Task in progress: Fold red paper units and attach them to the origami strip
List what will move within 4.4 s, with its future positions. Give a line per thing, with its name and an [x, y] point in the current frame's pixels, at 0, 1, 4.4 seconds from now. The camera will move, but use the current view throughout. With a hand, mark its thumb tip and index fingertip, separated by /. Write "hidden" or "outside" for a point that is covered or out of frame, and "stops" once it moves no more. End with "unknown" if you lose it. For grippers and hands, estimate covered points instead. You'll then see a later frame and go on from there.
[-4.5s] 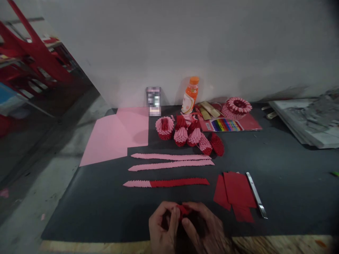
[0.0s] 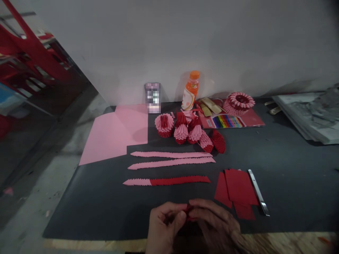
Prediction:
small folded red paper unit: [189, 210] [189, 220] hidden
pink and red origami strip: [166, 181] [166, 181] [148, 195]
left hand: [186, 210]/[185, 209] [180, 218]/[187, 218] [190, 203]/[198, 203]
right hand: [194, 215]/[188, 215] [192, 226]/[187, 215] unknown

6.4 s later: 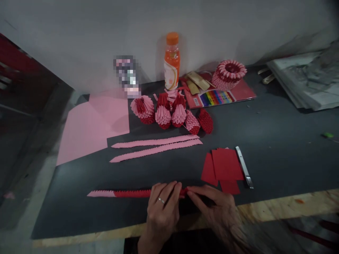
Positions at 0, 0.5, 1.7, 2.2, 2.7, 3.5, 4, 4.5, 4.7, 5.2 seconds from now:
pink and red origami strip: [136, 193] [133, 195] [146, 165] stops
red paper rectangle: [227, 164] [227, 164] [227, 164] [227, 164] [226, 164] hidden hidden [174, 193] [173, 192] [176, 192]

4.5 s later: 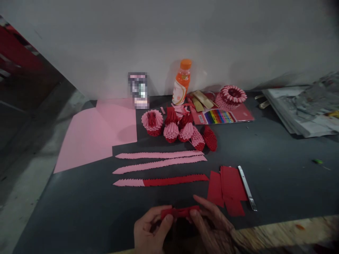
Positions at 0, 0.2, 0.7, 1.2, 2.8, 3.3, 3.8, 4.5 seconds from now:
left hand: [173, 212]/[169, 206] [171, 209]/[171, 210] [170, 208]/[173, 220] [169, 209]/[170, 222] unknown

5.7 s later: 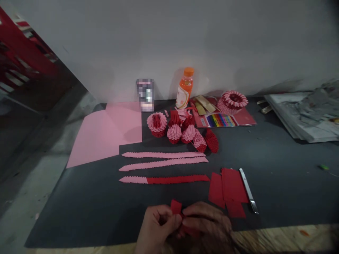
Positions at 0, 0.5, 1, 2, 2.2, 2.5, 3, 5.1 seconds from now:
red paper rectangle: [180, 215] [179, 208] [176, 208] [181, 230] [185, 230] [175, 213] [175, 209] [180, 217]

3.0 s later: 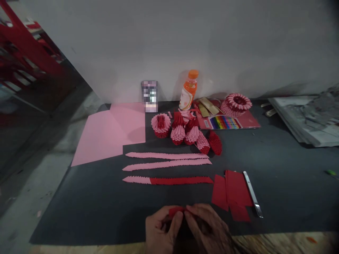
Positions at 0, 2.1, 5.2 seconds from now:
red paper rectangle: [179, 210] [183, 219] [185, 217]
left hand: [184, 209]/[184, 213] [182, 204]/[185, 214] [184, 215]/[187, 220]

